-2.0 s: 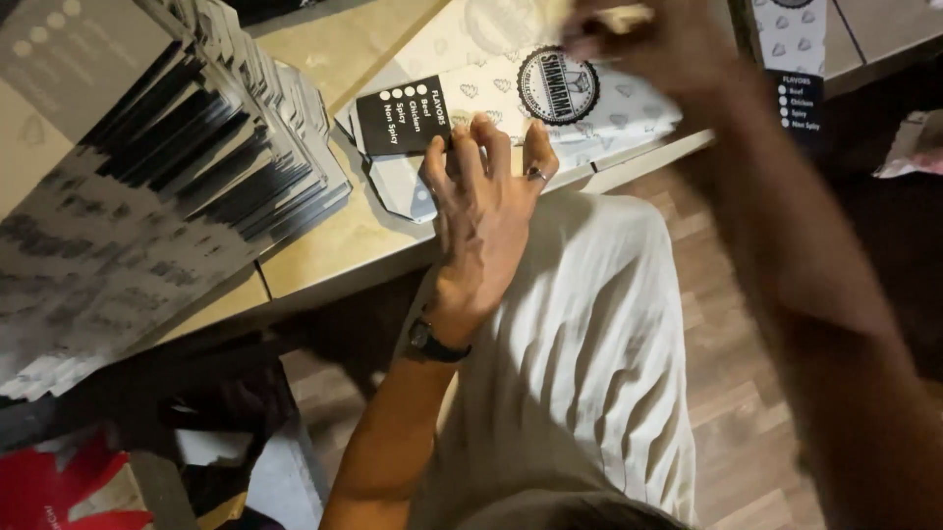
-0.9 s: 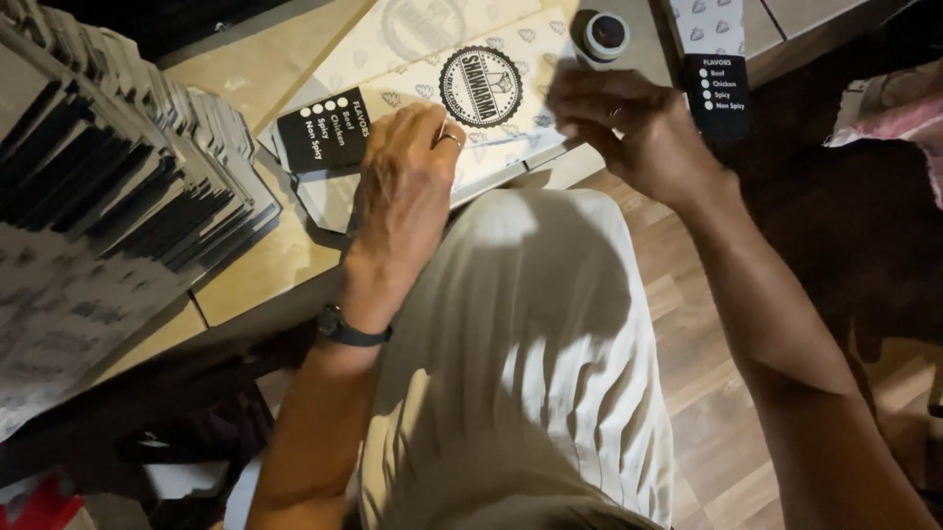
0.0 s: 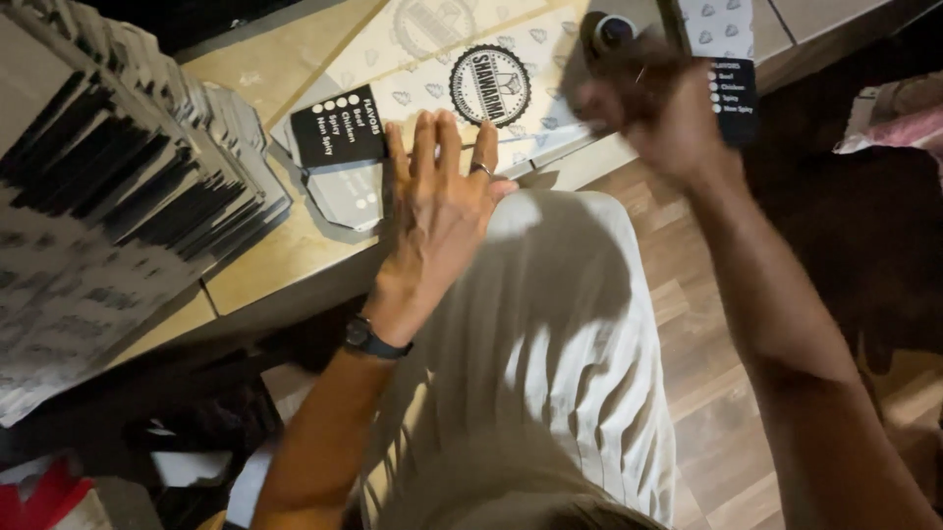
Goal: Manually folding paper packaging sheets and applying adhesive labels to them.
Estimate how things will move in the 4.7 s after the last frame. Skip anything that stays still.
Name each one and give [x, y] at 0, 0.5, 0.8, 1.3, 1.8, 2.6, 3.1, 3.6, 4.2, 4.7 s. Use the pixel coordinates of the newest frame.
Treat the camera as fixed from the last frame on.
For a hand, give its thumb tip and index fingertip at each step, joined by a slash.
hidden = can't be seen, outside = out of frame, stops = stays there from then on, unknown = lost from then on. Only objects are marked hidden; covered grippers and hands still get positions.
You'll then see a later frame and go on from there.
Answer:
folded shawarma wrapper with black flavor panel: [449, 100] [449, 107] [448, 113] [460, 110] [459, 109] [473, 107] [461, 107] [455, 109] [453, 122] [452, 128]
small round jar with dark top: [611, 35] [459, 35] [434, 74] [518, 44] [378, 85] [316, 112] [449, 70] [574, 30] [309, 120] [585, 57]
left hand: [494, 183]/[484, 123] [514, 184]/[487, 140] [507, 186]/[485, 141] [508, 183]/[488, 136] [500, 184]/[497, 134] [501, 189]/[505, 144] [477, 169]/[477, 156] [480, 147]/[459, 173] [440, 190]/[462, 229] [465, 177]/[471, 160]
right hand: [578, 89]/[593, 70] [429, 82]/[421, 47] [435, 85]/[423, 72] [518, 69]/[513, 46] [393, 95]/[376, 80] [318, 138]/[312, 123] [619, 22]/[650, 14] [563, 43]/[571, 34] [314, 150]/[293, 133] [575, 67]/[571, 56]

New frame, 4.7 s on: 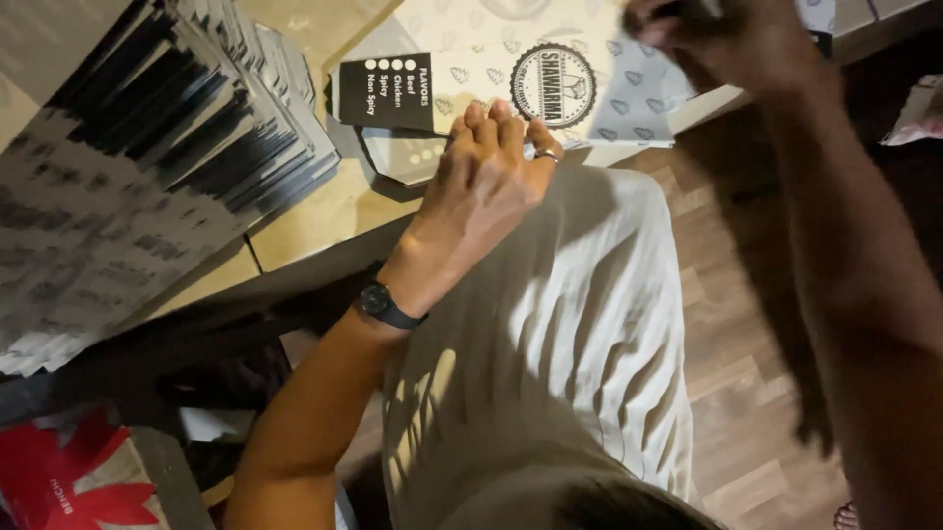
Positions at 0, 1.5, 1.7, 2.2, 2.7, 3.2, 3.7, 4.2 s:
folded shawarma wrapper with black flavor panel: [508, 88] outside [821, 26] stops
pale patterned packaging sheet: [483, 26] [513, 49] [511, 48] [514, 49] [532, 37] stops
small round jar with dark top: [657, 18] outside stops
left hand: [521, 141]/[529, 123] [510, 160]/[507, 131] [508, 158]/[505, 134] [507, 145]/[502, 146] [518, 140]/[519, 139] [516, 149]/[521, 126] [520, 151]/[521, 129] [519, 139]/[522, 130]
right hand: [641, 29]/[639, 17] outside [625, 105]/[617, 98] [591, 115]/[596, 105] [600, 124]/[593, 110] [588, 134]/[594, 101] [584, 134]/[591, 105] [596, 124]/[592, 107]

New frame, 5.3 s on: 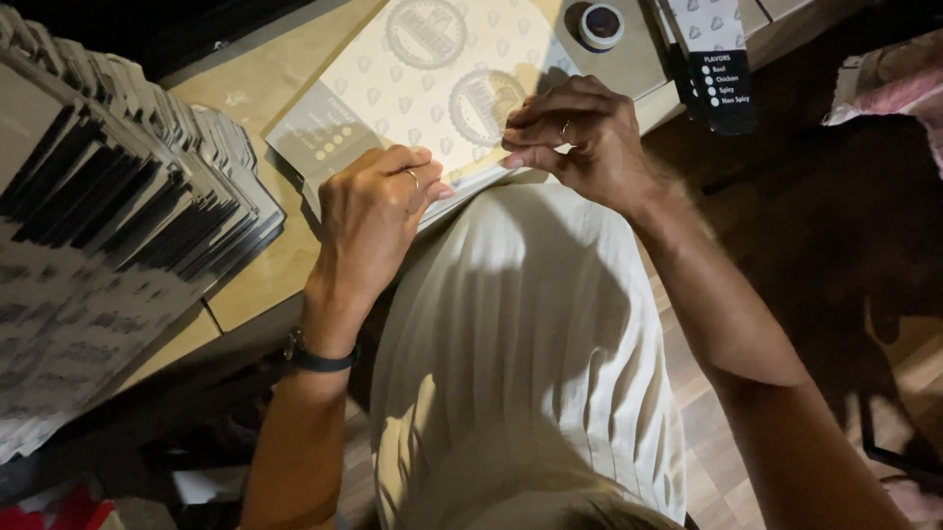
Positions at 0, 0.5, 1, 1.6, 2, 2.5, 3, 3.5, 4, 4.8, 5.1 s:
left hand: [452, 191]/[440, 178] [447, 186]/[439, 173] [447, 179]/[434, 173] [395, 185]/[397, 182] [366, 205]/[359, 202] [354, 214]/[339, 212] [351, 208]/[333, 225] [344, 208]/[320, 220] [377, 230]/[379, 197] [434, 231]/[440, 171] [389, 219]/[457, 159]
right hand: [505, 163]/[509, 140] [502, 145]/[508, 139] [499, 142]/[507, 135] [463, 157]/[459, 158] [426, 181]/[429, 171] [426, 172]/[423, 187] [423, 175]/[429, 172] [423, 184]/[427, 175] [446, 170]/[453, 163] [481, 163]/[484, 153] [516, 141]/[523, 131]

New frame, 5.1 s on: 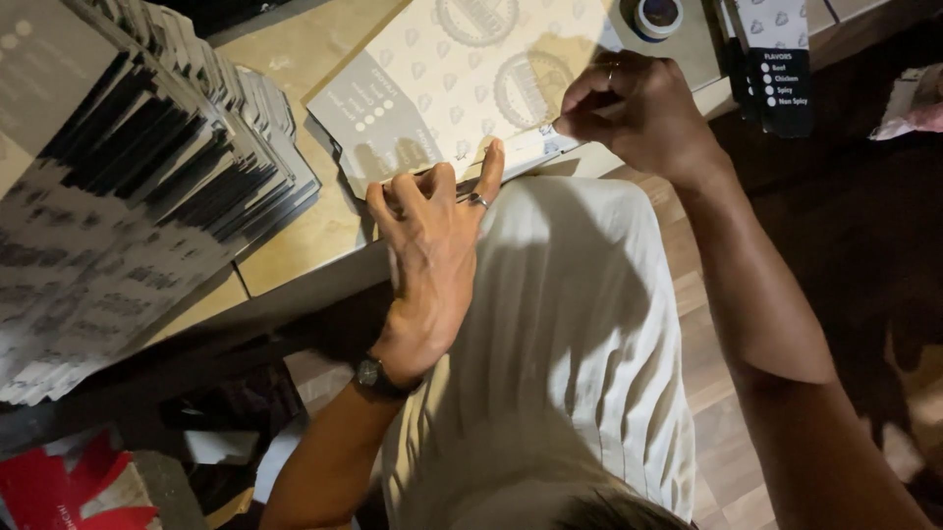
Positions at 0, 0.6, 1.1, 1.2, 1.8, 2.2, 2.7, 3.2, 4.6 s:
small round jar with dark top: [657, 16] [657, 16] [657, 16] [657, 16] [532, 150] [577, 131] [579, 133] [571, 130] [483, 152]
left hand: [421, 194]/[497, 137] [427, 192]/[498, 135] [425, 193]/[498, 134] [425, 196]/[498, 134] [431, 204]/[498, 136] [434, 208]/[499, 137] [422, 206]/[495, 137] [431, 200]/[499, 131] [402, 167]/[420, 146]
right hand: [556, 124]/[565, 114] [579, 112]/[597, 102] [670, 90]/[648, 75] [684, 70]/[662, 65] [521, 167]/[526, 143] [565, 140]/[558, 128] [567, 134]/[579, 114] [557, 135]/[558, 117] [465, 189]/[480, 98]

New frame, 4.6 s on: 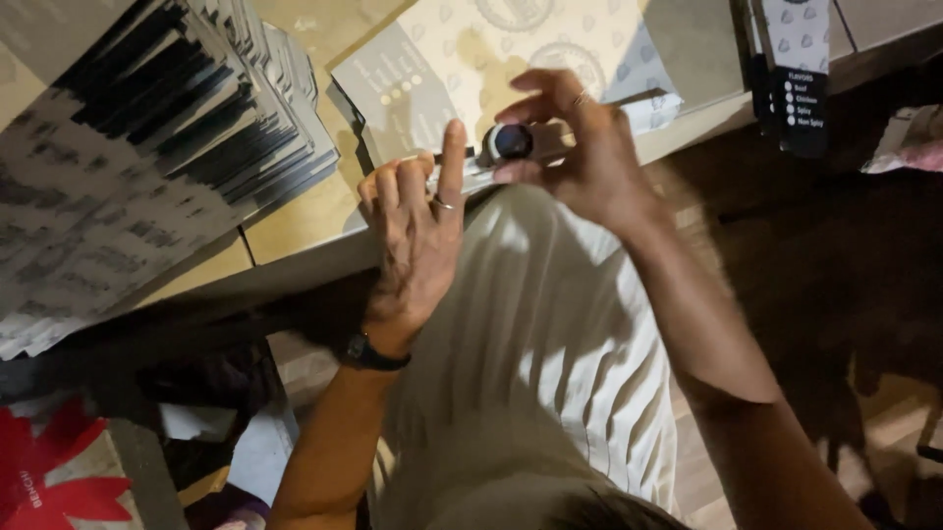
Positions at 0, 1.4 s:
left hand: [424, 150]/[452, 129] [455, 156]/[452, 127]
right hand: [487, 179]/[513, 87] [505, 175]/[517, 138]

